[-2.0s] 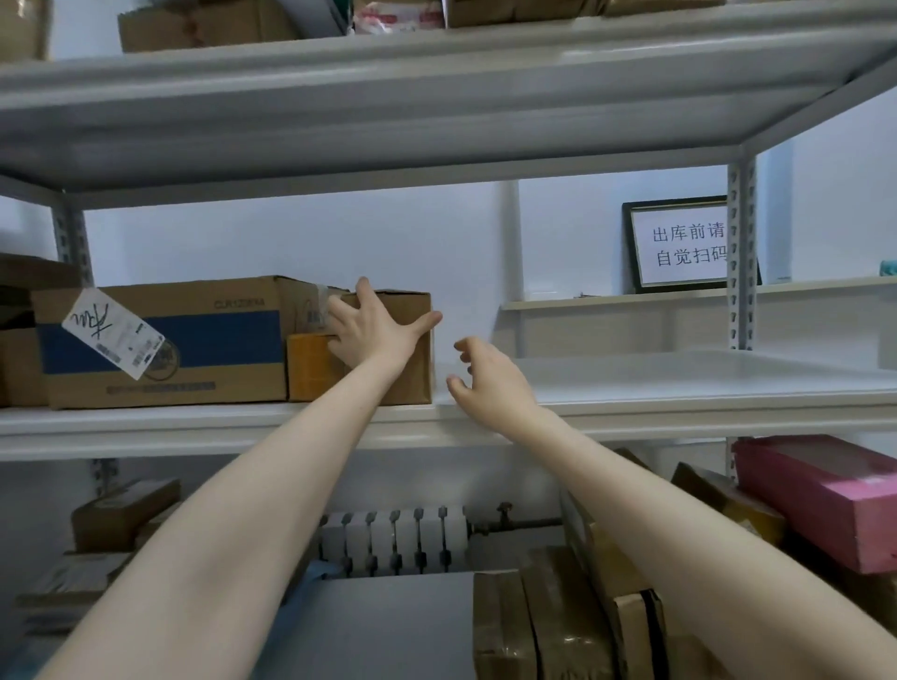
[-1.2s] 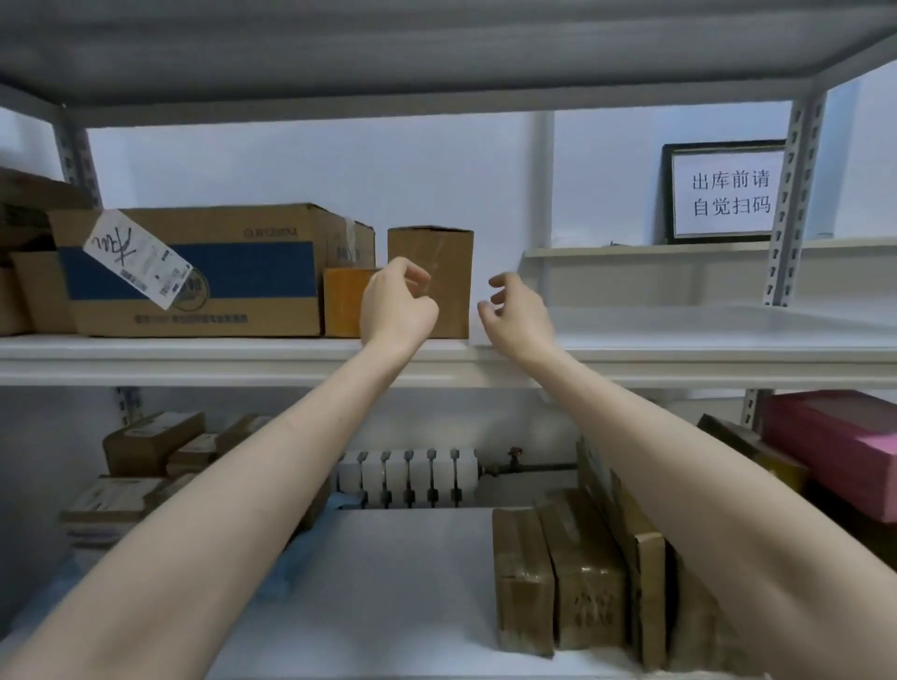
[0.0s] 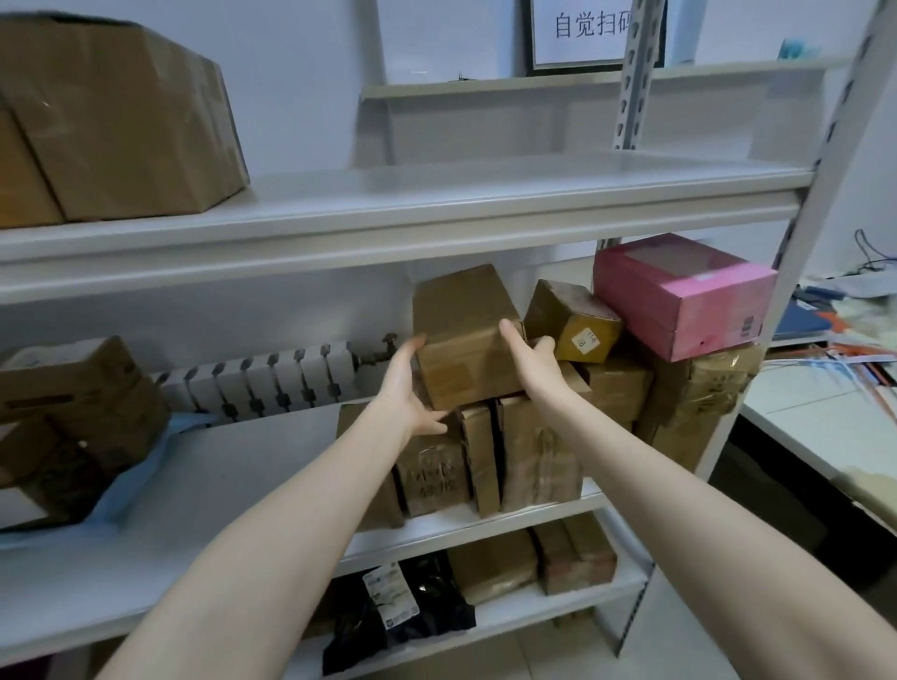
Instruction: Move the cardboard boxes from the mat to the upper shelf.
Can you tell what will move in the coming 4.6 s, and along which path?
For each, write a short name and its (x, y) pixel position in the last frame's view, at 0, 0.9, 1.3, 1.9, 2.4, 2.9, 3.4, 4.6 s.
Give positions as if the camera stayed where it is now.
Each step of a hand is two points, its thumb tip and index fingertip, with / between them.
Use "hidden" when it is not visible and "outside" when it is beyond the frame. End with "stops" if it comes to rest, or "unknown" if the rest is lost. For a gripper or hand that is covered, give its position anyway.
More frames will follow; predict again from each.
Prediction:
taped brown box with white and blue label: (468, 336) (315, 422) (196, 452) (86, 312) (283, 84) (252, 120) (253, 122) (246, 116)
wide flat cardboard box: (479, 456) (479, 456) (479, 456) (479, 456) (479, 456) (479, 456) (479, 456) (443, 414)
left hand: (435, 332)/(435, 368) (227, 371)/(231, 419) (88, 380)/(122, 437) outside outside (60, 81)/(46, 69) (117, 120)/(119, 86) (342, 415)/(347, 407)
right hand: (502, 320)/(541, 337) (400, 364)/(395, 408) (275, 586)/(309, 394) (150, 458)/(302, 259) (239, 64)/(452, 34) (188, 68)/(333, 59) (240, 114)/(300, 98) (439, 411)/(470, 384)

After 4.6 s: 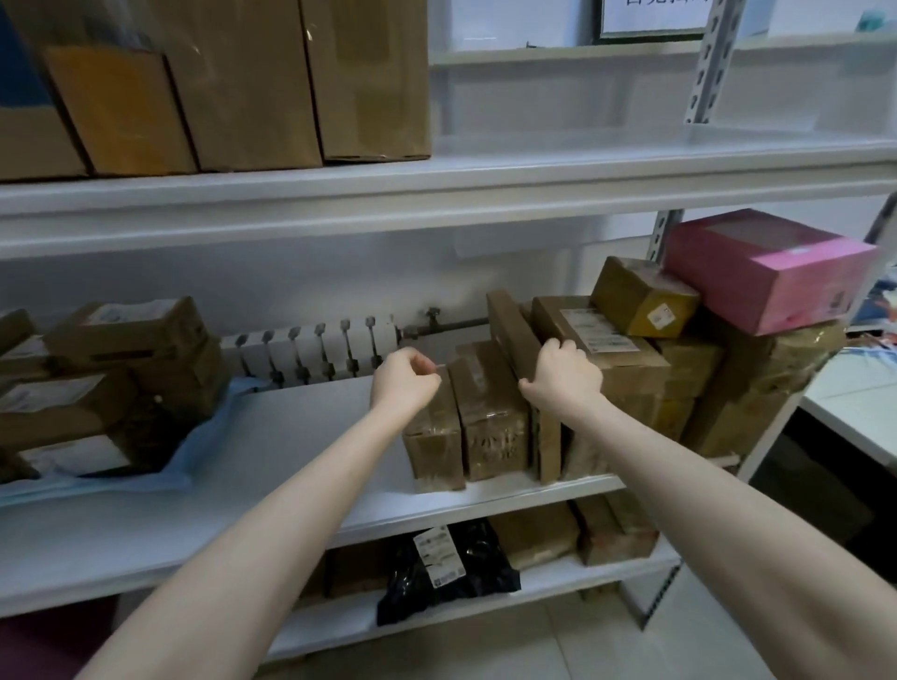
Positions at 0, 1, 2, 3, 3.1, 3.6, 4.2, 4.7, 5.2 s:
taped brown box with white and blue label: (370, 77) (370, 77) (370, 77) (370, 77) (370, 77) (424, 91) (397, 89) (391, 90) (393, 82)
wide flat cardboard box: (527, 379) (574, 322) (420, 460) (638, 16) (648, 10) (592, 99) (560, 119) (531, 123) (518, 123)
left hand: (431, 374)/(435, 368) (466, 391)/(449, 392) (285, 412)/(294, 404) outside outside (489, 4)/outside (445, 28)/outside (434, 25)/outside (419, 42)/outside
right hand: (521, 376)/(549, 352) (573, 258)/(579, 247) (609, 494)/(552, 463) (795, 66)/(772, 44) (790, 67)/(771, 45) (696, 63)/(687, 58) (620, 134)/(640, 85) (591, 138)/(590, 117) (588, 125)/(581, 106)

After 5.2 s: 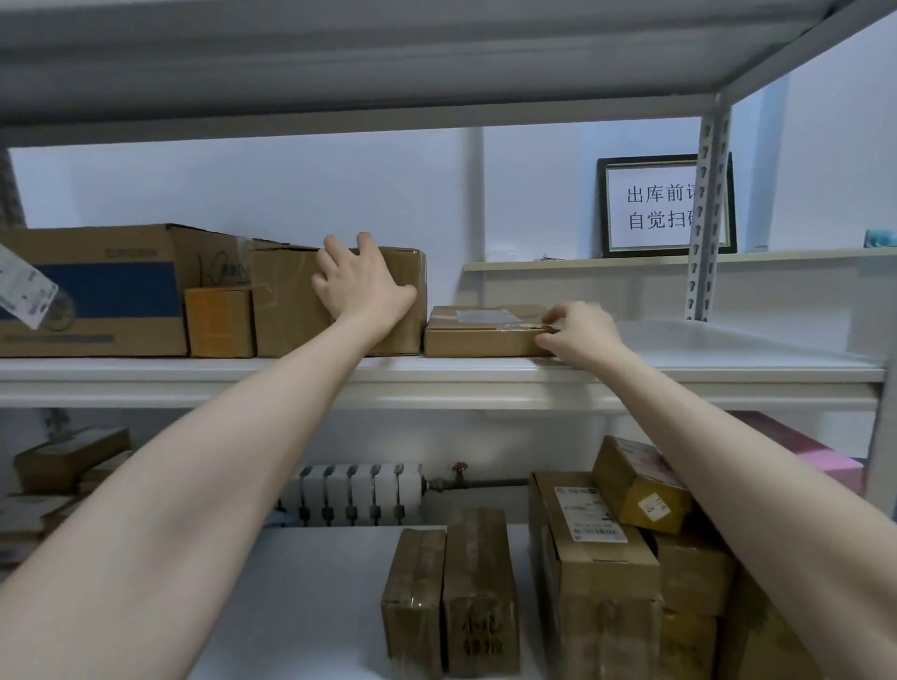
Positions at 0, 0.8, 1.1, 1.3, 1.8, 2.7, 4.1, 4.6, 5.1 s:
taped brown box with white and blue label: (392, 306) (381, 290) stops
wide flat cardboard box: (491, 331) (510, 335) stops
narrow taped brown box: (413, 600) (413, 600) (413, 600) (403, 599) (393, 600) (383, 520) (411, 288) (187, 182) (192, 208)
brown box with large Chinese characters: (479, 592) (479, 592) (466, 575) (476, 568) (480, 605) stops
left hand: (404, 288)/(365, 254) (402, 480)/(406, 485) (370, 569)/(375, 561) (350, 602)/(354, 591) (325, 602)/(328, 595) (336, 478)/(337, 496) (323, 283)/(304, 277) (95, 227)/(74, 213) (140, 223)/(146, 202)
right hand: (542, 337)/(540, 321) (431, 504)/(442, 518) (407, 587)/(440, 555) (372, 578)/(433, 556) (355, 623)/(403, 569) (453, 490)/(435, 506) (441, 286)/(514, 262) (164, 157)/(276, 144) (150, 186)/(239, 150)

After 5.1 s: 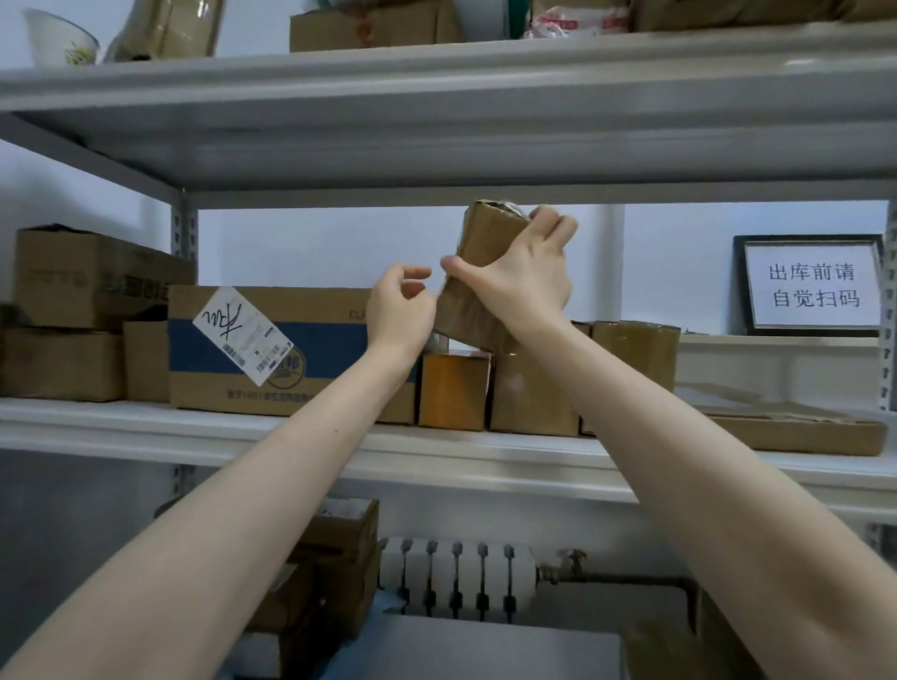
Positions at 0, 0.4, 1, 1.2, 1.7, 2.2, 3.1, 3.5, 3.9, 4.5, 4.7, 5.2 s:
narrow taped brown box: (481, 276) (464, 292) stops
brown box with large Chinese characters: (666, 652) (666, 652) (666, 652) (666, 652) (666, 652) outside outside outside outside outside outside (786, 346)
left hand: (424, 288)/(424, 268) (436, 332)/(441, 296) (540, 414)/(556, 397) (641, 489)/(662, 485) outside outside (632, 625)/(616, 666) (752, 668)/outside (818, 641)/(789, 652) (781, 419)/(714, 420) (719, 389)/(684, 387) (661, 348)/(638, 341)
right hand: (447, 254)/(528, 223) (473, 312)/(496, 268) (606, 408)/(601, 396) (709, 483)/(712, 505) outside/(768, 658) outside (792, 629)/outside outside outside outside outside (791, 305)/outside

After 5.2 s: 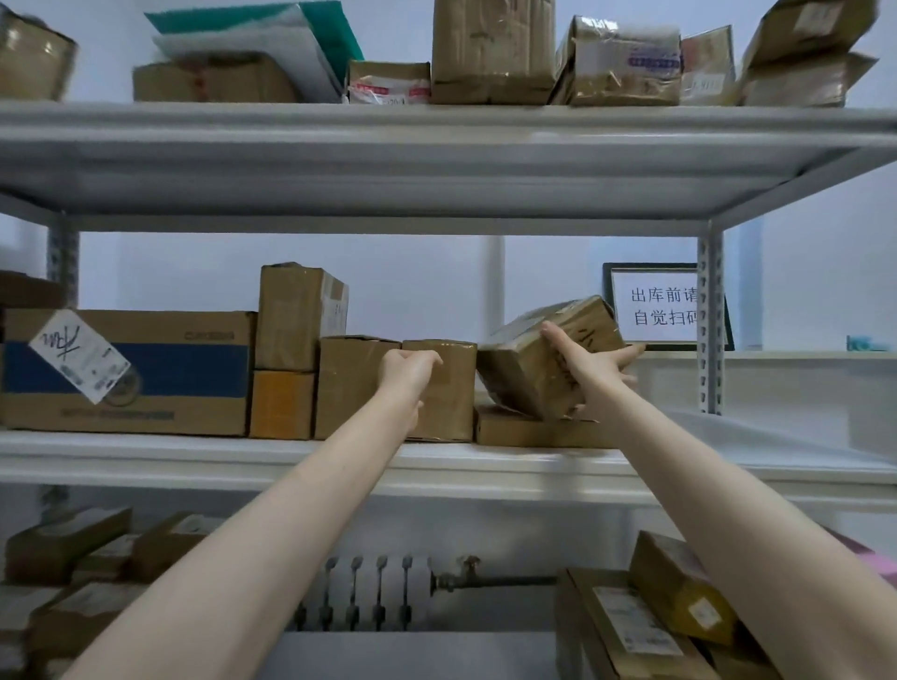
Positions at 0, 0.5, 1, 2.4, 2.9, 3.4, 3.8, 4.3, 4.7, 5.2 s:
brown box with large Chinese characters: (552, 359) (529, 375) (525, 375) (532, 379) (515, 358) stops
small yellow box: (681, 586) (681, 586) (681, 586) (681, 586) (681, 586) (681, 586) (681, 586) (681, 586) (676, 574) (657, 570)
left hand: (437, 362)/(428, 357) (463, 370)/(452, 359) (497, 412)/(474, 379) (497, 361)/(510, 327) (479, 377)/(479, 352) (487, 398)/(487, 366) (565, 439)/(575, 417) (621, 620)/(624, 601) (606, 639)/(564, 616) (601, 589)/(591, 585)
right hand: (541, 325)/(638, 350) (553, 386)/(593, 341) (578, 393)/(577, 357) (571, 384)/(578, 386) (543, 331)/(574, 308) (593, 402)/(613, 402) (623, 410)/(630, 401) (711, 628)/(715, 588) (660, 576)/(711, 559) (638, 589)/(693, 557)

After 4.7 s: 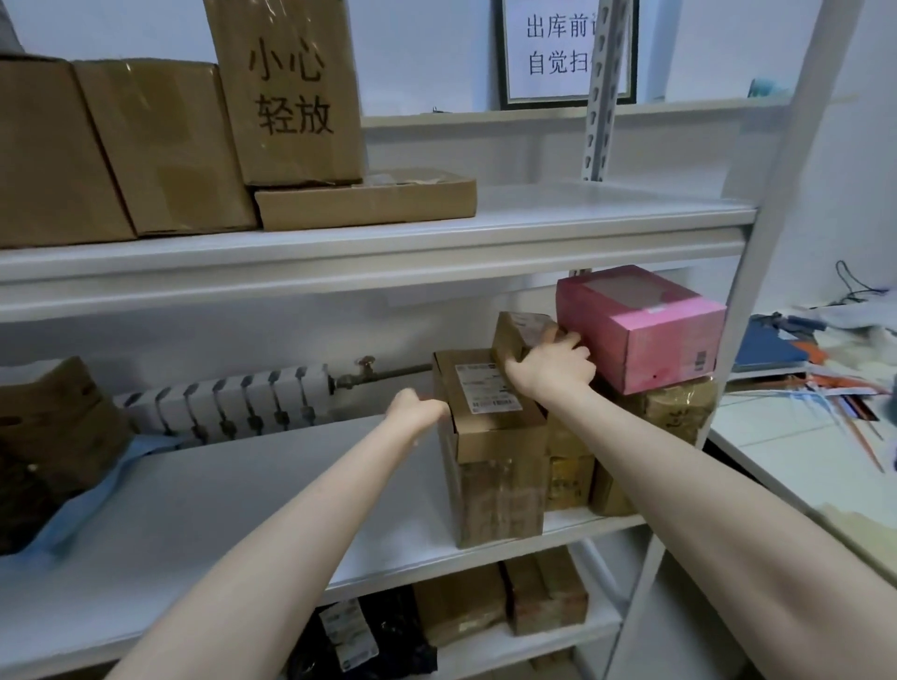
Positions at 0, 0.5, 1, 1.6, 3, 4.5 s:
small yellow box: (524, 344) (508, 342) (416, 363) (172, 300) outside outside
slim rectangular cardboard box with white label: (489, 401) (489, 401) (489, 401) (489, 401) (489, 401) (467, 395)
left hand: (446, 410)/(414, 396) (447, 368)/(441, 366) (394, 335)/(414, 363) (92, 246)/(161, 277) outside (448, 414)/(445, 417)
right hand: (505, 348)/(557, 325) (485, 362)/(541, 326) (462, 375)/(488, 322) (201, 434)/(212, 246) outside (497, 410)/(508, 411)

